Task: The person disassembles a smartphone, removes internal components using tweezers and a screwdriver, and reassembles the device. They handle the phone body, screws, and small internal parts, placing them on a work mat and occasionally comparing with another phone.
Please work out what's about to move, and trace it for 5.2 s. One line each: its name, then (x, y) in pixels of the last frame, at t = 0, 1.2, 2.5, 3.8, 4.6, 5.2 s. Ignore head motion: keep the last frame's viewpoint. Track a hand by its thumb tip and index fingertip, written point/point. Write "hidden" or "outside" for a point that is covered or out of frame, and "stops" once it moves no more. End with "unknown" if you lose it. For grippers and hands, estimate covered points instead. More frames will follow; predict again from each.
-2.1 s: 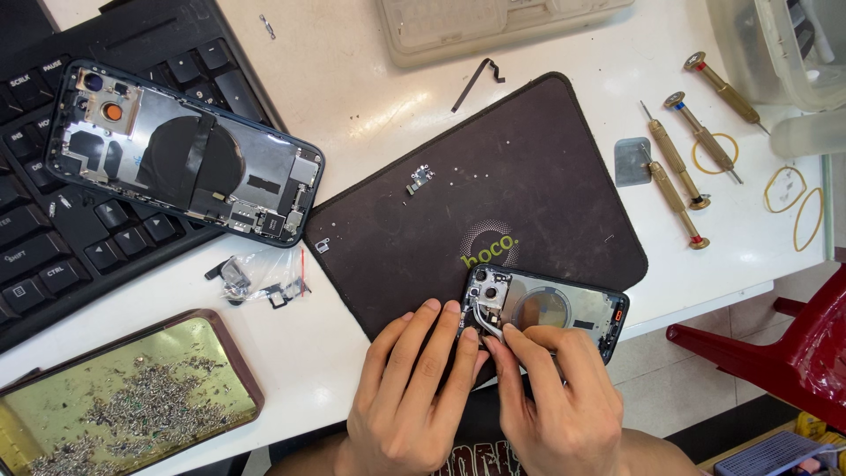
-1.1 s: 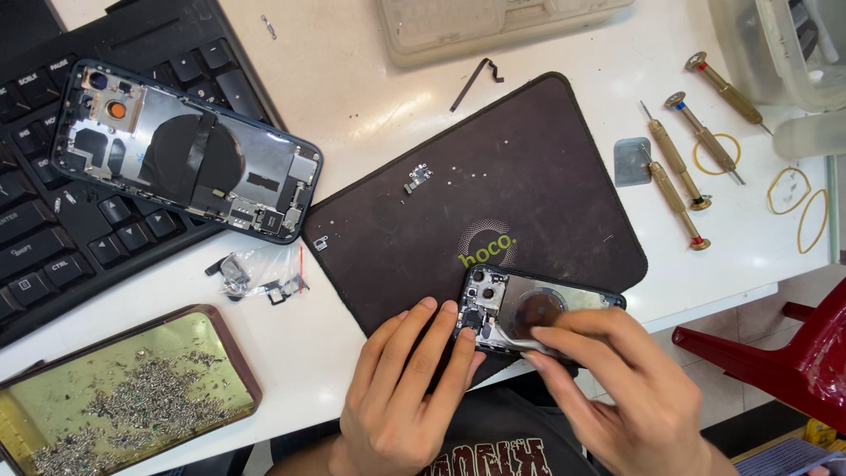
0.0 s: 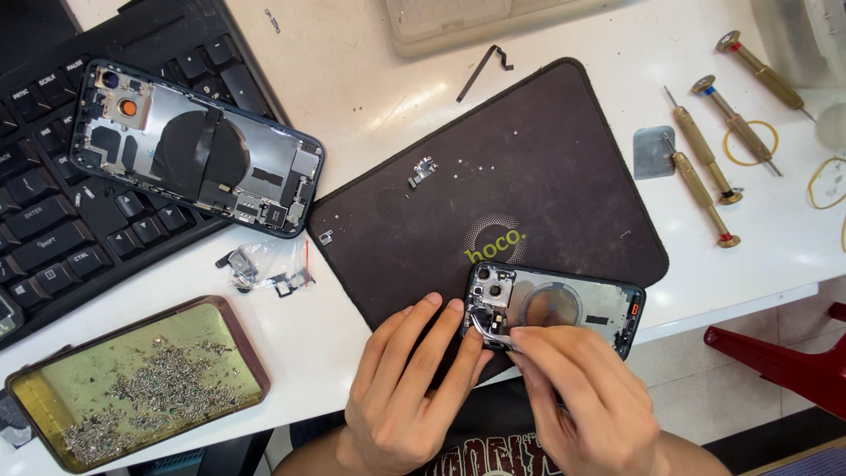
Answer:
phone housing with cracked dark back and silver interior: (554, 311) (550, 314) (549, 314) (547, 317) (539, 323) (547, 277)
curved metal tweezers: (508, 341) (499, 333) (497, 334) (498, 334) (574, 344) (514, 338)
left hand: (491, 358)/(475, 330) (490, 359)/(474, 333) (491, 360)/(476, 336) (491, 363)/(473, 337) (496, 363)/(488, 316) (456, 297)/(450, 266)
right hand: (521, 354)/(519, 329) (506, 349)/(508, 323) (500, 352)/(507, 330) (500, 358)/(509, 329) (588, 329)/(597, 298) (536, 365)/(523, 323)

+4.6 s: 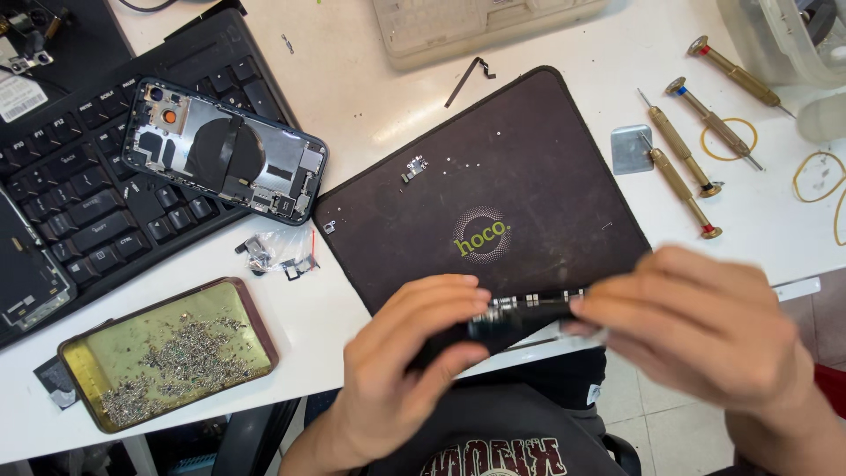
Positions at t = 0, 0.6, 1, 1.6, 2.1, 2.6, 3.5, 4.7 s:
phone housing with cracked dark back and silver interior: (526, 315) (542, 272) (539, 271) (533, 274) (533, 274) (539, 283) (527, 330) (505, 324)
curved metal tweezers: (562, 337) (506, 331) (493, 320) (497, 351) (483, 330) (492, 344) (540, 262) (616, 396)
small flex cable with metal bracket: hidden hidden hidden hidden hidden hidden (458, 255) (566, 307)
left hand: (483, 351)/(475, 306) (452, 291)/(447, 262) (450, 293)/(445, 263) (449, 297)/(442, 269) (448, 297)/(440, 268) (455, 307)/(447, 279) (443, 378)/(448, 356) (447, 365)/(424, 264)
right hand: (578, 323)/(583, 292) (529, 359)/(513, 316) (521, 349)/(501, 311) (526, 353)/(505, 339) (503, 350)/(492, 329) (516, 357)/(510, 340) (514, 280)/(504, 239) (607, 293)/(600, 303)

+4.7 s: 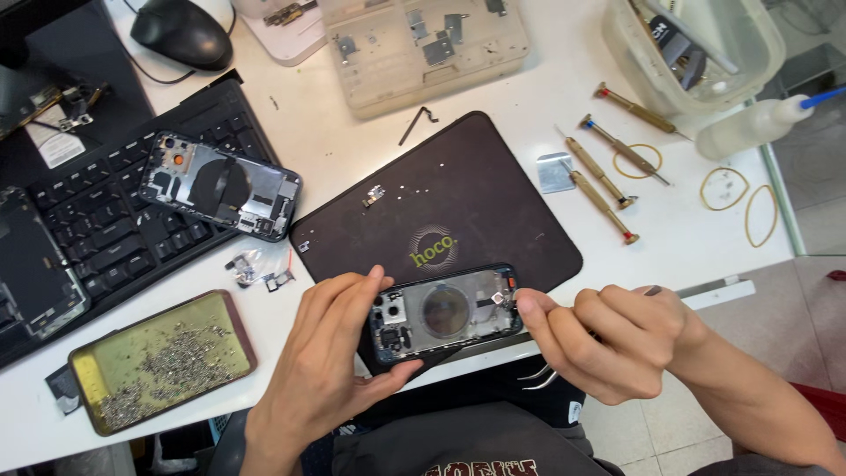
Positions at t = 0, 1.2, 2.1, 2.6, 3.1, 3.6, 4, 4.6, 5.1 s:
phone housing with cracked dark back and silver interior: (444, 312) (187, 405) outside outside stops
blue phone housing with black charging coil: (219, 186) (219, 186) (219, 186) (219, 186) (219, 186) (219, 186) (219, 186) (198, 168) (191, 180)
curved metal tweezers: (550, 374) (553, 230) (480, 313) (497, 401) (566, 390) (581, 339) (543, 274) (587, 209) (526, 231)
small flex cable with metal bracket: (504, 299) (507, 182) (440, 258) (447, 337) (474, 357) (486, 347) (460, 293) (516, 207) (475, 240)
left hand: (412, 363)/(377, 266) (204, 457)/(83, 396) outside (257, 422)/(220, 375) (462, 354)/(469, 355) (466, 335)/(474, 337) (429, 336)/(435, 309) (92, 217)/(134, 109) (116, 231)/(154, 130)
right hand: (540, 285)/(529, 291) (529, 206)/(522, 184) (485, 264)/(457, 251) (477, 307)/(473, 328) (502, 326)/(502, 340) (510, 346)/(501, 305) (499, 288)/(499, 284) (541, 209)/(544, 207) (497, 238)/(501, 231)

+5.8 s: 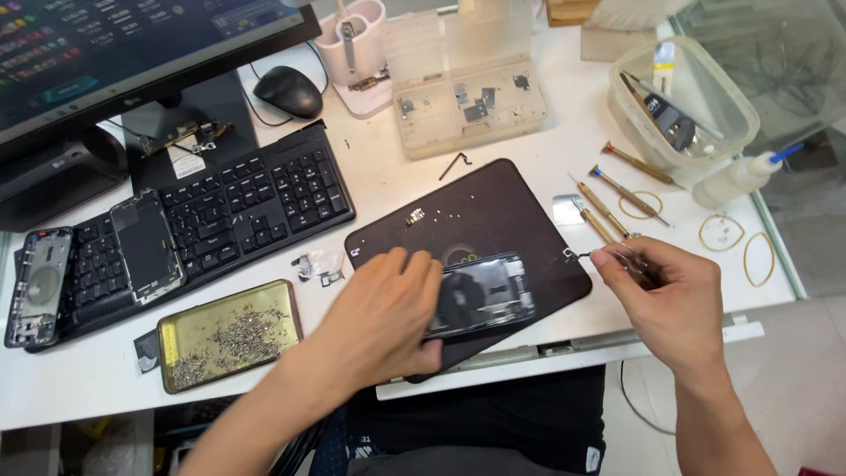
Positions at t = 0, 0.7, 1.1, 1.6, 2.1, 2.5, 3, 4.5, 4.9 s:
blue phone housing with black charging coil: (465, 297) (508, 279) stops
curved metal tweezers: (632, 266) (526, 326) (502, 322) (487, 326) (487, 327) (485, 329) (483, 326) stops
small flex cable with metal bracket: (575, 255) (478, 310) (464, 308) stops
left hand: (425, 339)/(412, 291) (458, 330)/(443, 284) (455, 326)/(446, 304) (450, 320)/(443, 291) (449, 321)/(445, 291) (449, 326)/(444, 295) (448, 324)/(445, 295) (441, 325)/(449, 293) (434, 321)/(450, 293)
right hand: (593, 254)/(597, 254) (497, 315)/(501, 307) (477, 312)/(481, 299) (472, 319)/(478, 306) (475, 322)/(482, 312) (477, 328)/(479, 315) (477, 330)/(479, 315) (477, 321)/(480, 313) (481, 323)/(482, 315)

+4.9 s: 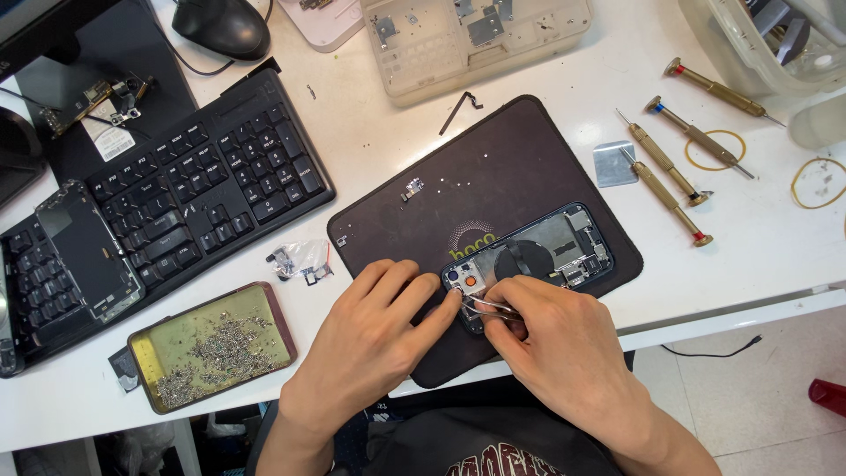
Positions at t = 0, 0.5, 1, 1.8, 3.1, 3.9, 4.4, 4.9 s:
curved metal tweezers: (498, 311) (502, 311) (510, 313) (636, 233) (643, 186) stops
black smartphone: hidden hidden hidden hidden outside (729, 179) (791, 209) outside
left hand: (433, 325)/(451, 291) (429, 326)/(452, 284) (431, 330)/(449, 294) (428, 326)/(432, 310) (602, 402)/(629, 398) (752, 467)/(763, 457) (693, 442)/(710, 440) (745, 470)/(779, 427)
right hand: (490, 316)/(492, 304) (493, 316)/(493, 293) (496, 315)/(495, 294) (601, 244)/(604, 219) (693, 256)/(716, 227) (686, 192)/(741, 188) (750, 221)/(774, 207) (844, 465)/outside

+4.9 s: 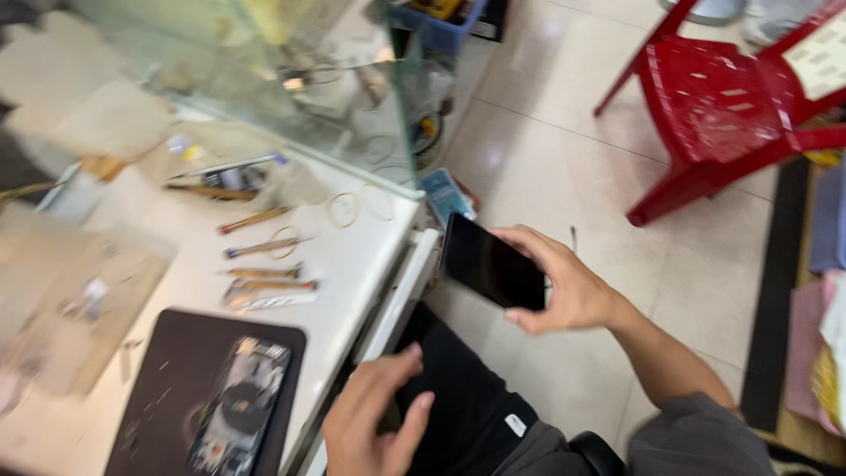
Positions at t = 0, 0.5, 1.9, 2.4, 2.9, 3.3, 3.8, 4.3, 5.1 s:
blue phone housing with black charging coil: (241, 407) (241, 407) (241, 407) (241, 407) (241, 407) (225, 386) (236, 382) (240, 385) (240, 394)
black smartphone: (494, 263) (137, 470) outside hidden hidden hidden hidden hidden hidden
left hand: (423, 394)/(407, 353) outside/(157, 443) outside outside outside outside/(156, 471) outside/(173, 463) outside/(169, 470) outside/(125, 470)
right hand: (508, 313)/(485, 237) (261, 411)/(92, 415) outside unknown

